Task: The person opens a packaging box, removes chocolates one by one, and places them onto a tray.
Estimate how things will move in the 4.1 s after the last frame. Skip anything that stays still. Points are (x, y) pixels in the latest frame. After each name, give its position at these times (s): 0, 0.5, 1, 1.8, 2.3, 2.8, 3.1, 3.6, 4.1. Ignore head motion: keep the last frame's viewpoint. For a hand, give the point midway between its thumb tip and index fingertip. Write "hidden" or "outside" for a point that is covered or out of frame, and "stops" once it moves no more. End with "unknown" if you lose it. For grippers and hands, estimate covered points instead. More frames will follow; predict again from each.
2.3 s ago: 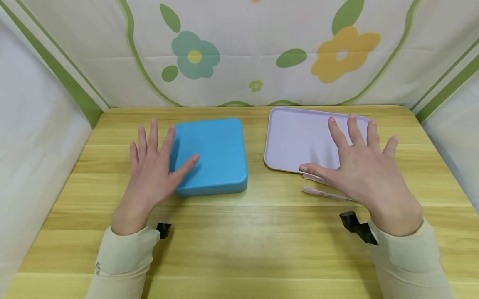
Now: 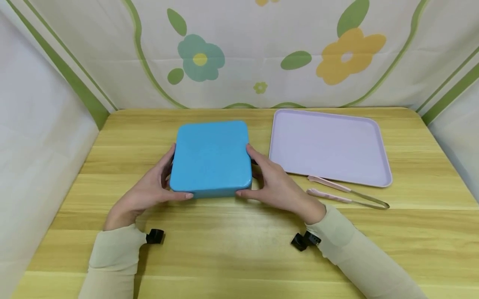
left hand: (181, 168) (182, 173) (178, 175) (177, 175) (177, 175) (175, 173) (175, 171) (173, 156) (166, 127)
right hand: (242, 169) (240, 178) (240, 180) (239, 180) (239, 179) (240, 179) (240, 177) (240, 161) (243, 131)

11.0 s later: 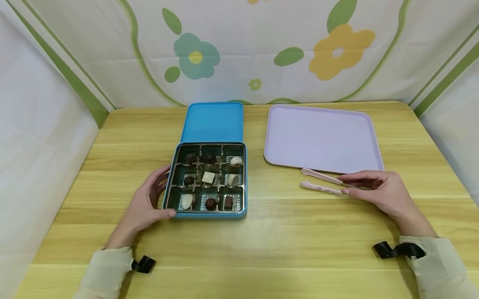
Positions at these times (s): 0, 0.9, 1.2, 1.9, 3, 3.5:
pink-tipped metal tongs: (339, 187) (336, 187) (336, 187) (312, 174) (263, 141) (254, 146)
right hand: (346, 184) (339, 187) (338, 187) (315, 179) (266, 139) (256, 146)

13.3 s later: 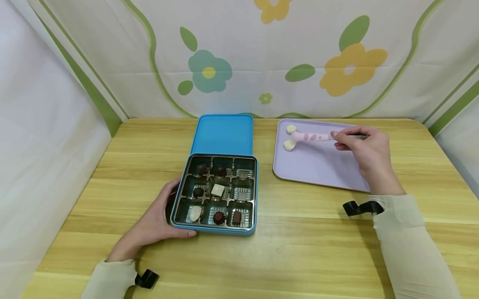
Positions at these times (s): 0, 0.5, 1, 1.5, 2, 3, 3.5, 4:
pink-tipped metal tongs: (329, 136) (321, 135) (306, 145) (287, 171) (273, 192) (264, 192) (269, 184) (287, 171)
rectangular brown chocolate piece: (237, 218) (237, 218) (237, 218) (237, 218) (237, 218) (235, 216) (234, 210) (245, 186)
right hand: (337, 133) (327, 132) (313, 144) (294, 167) (277, 191) (268, 189) (274, 181) (295, 169)

